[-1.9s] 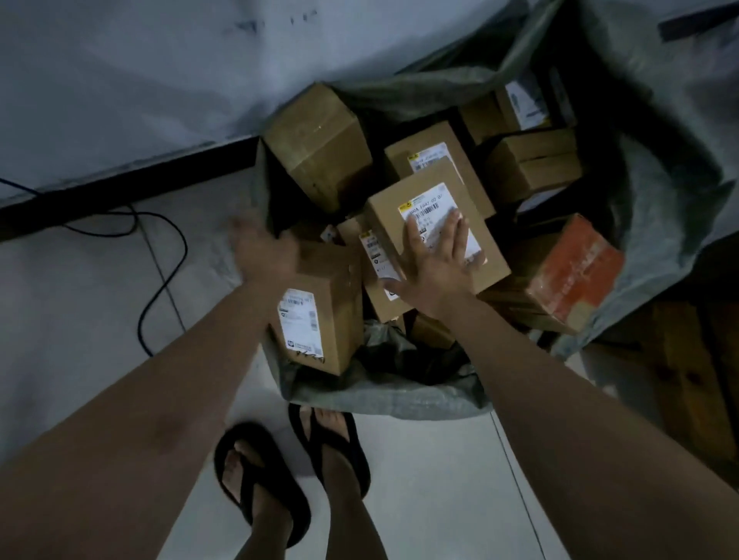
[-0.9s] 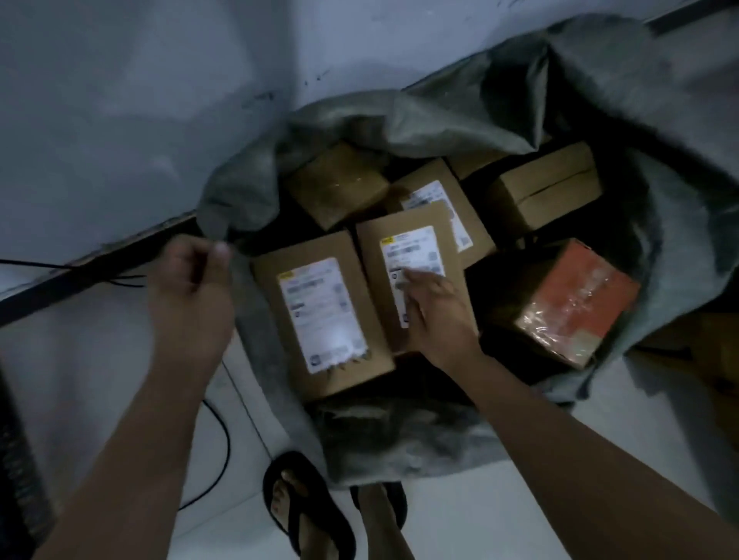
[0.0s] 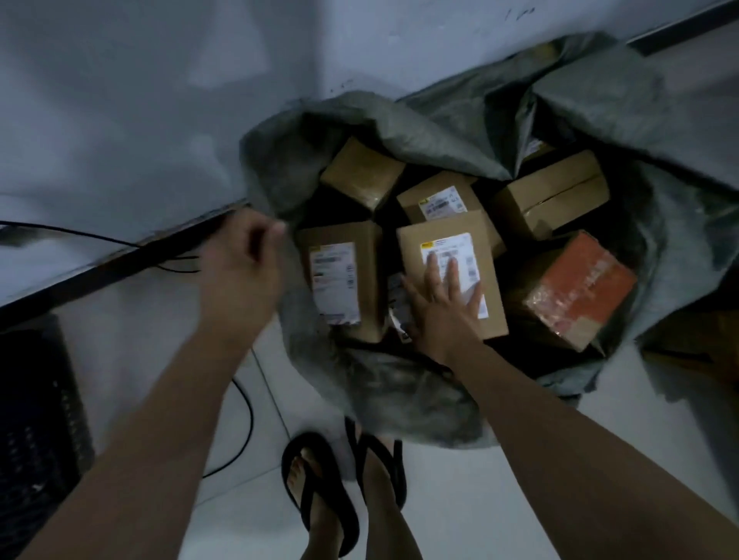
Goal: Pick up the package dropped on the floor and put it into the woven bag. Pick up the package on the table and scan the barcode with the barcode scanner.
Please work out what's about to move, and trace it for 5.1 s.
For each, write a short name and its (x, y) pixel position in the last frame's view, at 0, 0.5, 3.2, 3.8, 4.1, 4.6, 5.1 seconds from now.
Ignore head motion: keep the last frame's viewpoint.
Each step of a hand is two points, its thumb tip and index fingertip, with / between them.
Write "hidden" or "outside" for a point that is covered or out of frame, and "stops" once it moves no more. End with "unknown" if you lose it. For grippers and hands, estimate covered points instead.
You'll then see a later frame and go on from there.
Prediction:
green woven bag: (473, 237) (477, 256) hidden hidden hidden hidden hidden
flat brown box with white label: (453, 277) (424, 278) hidden hidden hidden hidden hidden
left hand: (292, 227)/(294, 244) (275, 292)/(260, 279) unknown
right hand: (405, 319)/(402, 270) (444, 321)/(431, 273) unknown

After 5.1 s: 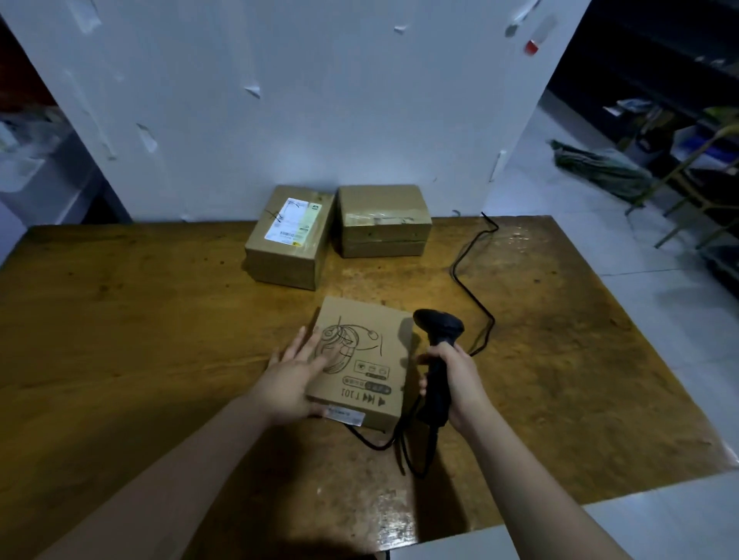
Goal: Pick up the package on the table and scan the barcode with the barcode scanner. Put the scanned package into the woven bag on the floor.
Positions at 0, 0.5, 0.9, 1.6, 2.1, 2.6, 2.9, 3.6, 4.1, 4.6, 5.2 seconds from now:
cardboard box with headphone drawing: (363, 361) (358, 337) (364, 316) (366, 318) (364, 321) (359, 321) (351, 336) (272, 365) outside outside outside
black corded barcode scanner: (438, 360) (442, 346) (435, 335) (415, 376) (426, 385) (446, 344) (447, 367) (408, 377) stops
left hand: (330, 414)/(339, 341) (343, 340)/(342, 309) (345, 288)/(346, 294) (344, 284)/(343, 279) (346, 285)/(343, 294) (331, 291)/(331, 317) (318, 316)/(324, 319) (231, 387)/(229, 384) outside unknown
right hand: (426, 351)/(422, 345) (429, 331)/(423, 325) (407, 322)/(411, 312) (380, 359)/(381, 362) (389, 361)/(397, 380) (419, 354)/(440, 345) (430, 383)/(452, 364) (327, 343)/(327, 334) outside outside outside

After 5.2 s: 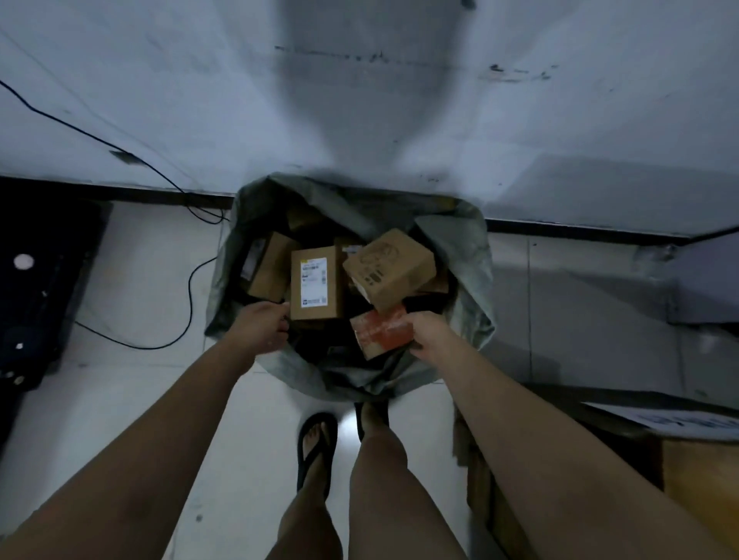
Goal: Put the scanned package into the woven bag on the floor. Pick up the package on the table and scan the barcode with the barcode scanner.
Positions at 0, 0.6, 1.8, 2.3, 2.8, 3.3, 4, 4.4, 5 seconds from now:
left hand: (289, 307)/(293, 318) (289, 313)/(291, 323) outside outside outside outside outside outside outside
right hand: (400, 315)/(397, 320) (440, 348)/(439, 357) unknown

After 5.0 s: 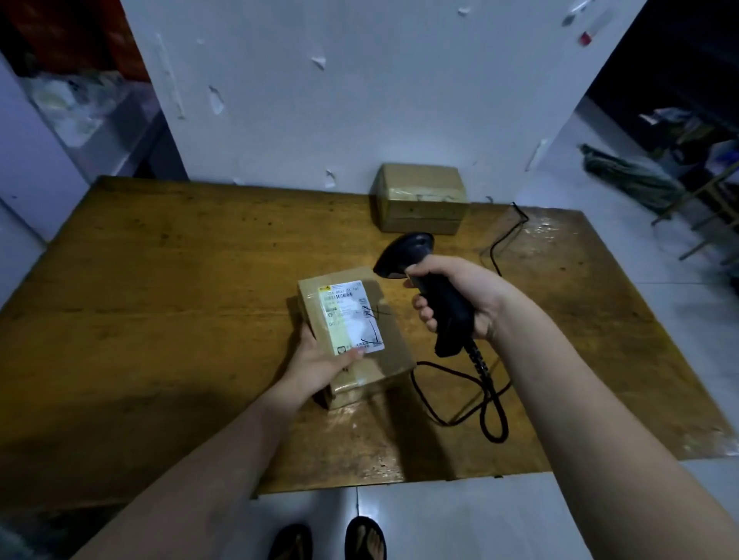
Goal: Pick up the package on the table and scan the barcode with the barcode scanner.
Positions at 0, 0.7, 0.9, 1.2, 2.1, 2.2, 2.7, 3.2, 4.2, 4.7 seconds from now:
cardboard box with green-white label marked 4: (354, 333) (358, 333) (359, 333) (359, 334) (359, 333) (359, 333) (349, 337) (330, 328) stops
black corded barcode scanner: (430, 289) (405, 269) (400, 263) (398, 262) (399, 260) (398, 259) (416, 264) (426, 297) (414, 277) (415, 284)
left hand: (363, 353)/(315, 321) (371, 352)/(317, 316) (371, 353)/(319, 321) (373, 353)/(322, 320) (369, 353)/(324, 321) (369, 353)/(323, 320) (340, 355)/(325, 309) (306, 325)/(310, 279) stops
right hand: (404, 274)/(405, 286) (370, 252)/(379, 266) (367, 245)/(377, 262) (365, 242)/(376, 261) (365, 239)/(376, 258) (363, 238)/(374, 258) (381, 246)/(387, 265) (386, 284)/(397, 296) (374, 263)/(383, 280) (373, 272)/(383, 286)

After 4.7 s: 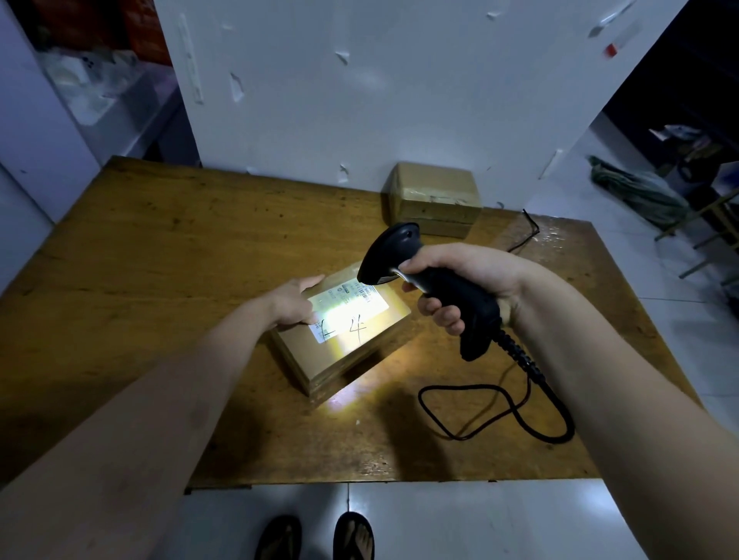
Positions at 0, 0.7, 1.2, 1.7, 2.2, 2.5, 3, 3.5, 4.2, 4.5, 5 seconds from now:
cardboard box with green-white label marked 4: (343, 327) (340, 334) (334, 300) (364, 227) (374, 189) (368, 185) (374, 187) (375, 191) (360, 106) (364, 106) (364, 111)
black corded barcode scanner: (436, 286) (429, 275) (422, 285) (451, 301) (468, 286) (476, 298) (493, 309) (498, 317) (498, 292) (502, 281) (511, 294)
left hand: (312, 319)/(321, 272) (331, 349)/(295, 337) (328, 332)/(306, 319) (363, 278)/(340, 263) (375, 242)/(346, 232) (368, 242)/(341, 227) (374, 239)/(336, 215) (374, 243)/(338, 218) (313, 128)/(297, 74) (323, 109)/(308, 53) (313, 110)/(314, 48)
right hand: (396, 271)/(403, 286) (391, 249)/(401, 270) (395, 247)/(397, 271) (412, 324)/(421, 284) (426, 288)/(441, 267) (441, 314)/(444, 278) (464, 327)/(458, 282) (463, 352)/(457, 289) (453, 334)/(464, 273) (460, 330)/(472, 292) (466, 346)/(480, 306)

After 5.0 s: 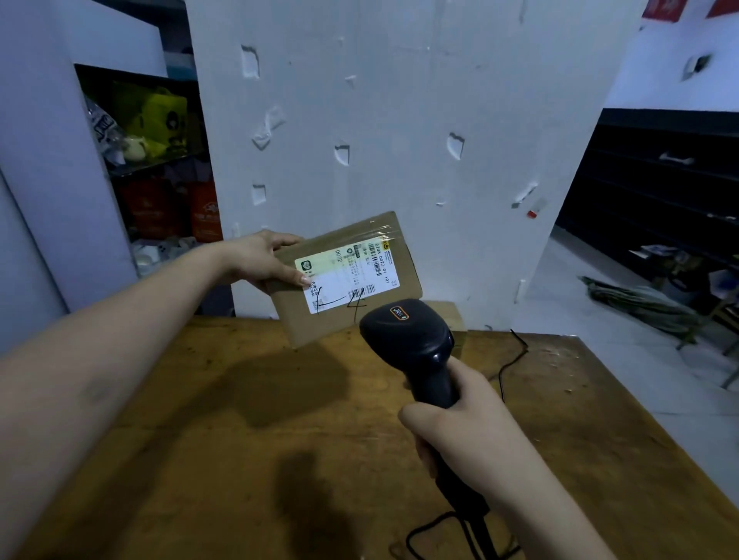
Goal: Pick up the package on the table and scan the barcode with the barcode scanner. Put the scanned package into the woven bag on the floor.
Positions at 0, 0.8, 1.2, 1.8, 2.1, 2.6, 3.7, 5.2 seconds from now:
cardboard box with green-white label marked 4: (345, 277) (182, 446) outside outside outside outside hidden hidden
taped cardboard box: (448, 320) (448, 320) (448, 320) (448, 320) (448, 320) (448, 320) (448, 320) (407, 310)
black corded barcode scanner: (430, 384) (394, 470) (405, 484) stops
left hand: (312, 281)/(314, 246) (170, 491)/(149, 487) outside outside outside outside (261, 369)/(253, 351) (335, 318)/(322, 306)
right hand: (395, 417)/(401, 390) (395, 493)/(412, 477) (205, 539)/(234, 501) outside outside outside (361, 384)/(364, 377) (413, 324)/(419, 311)

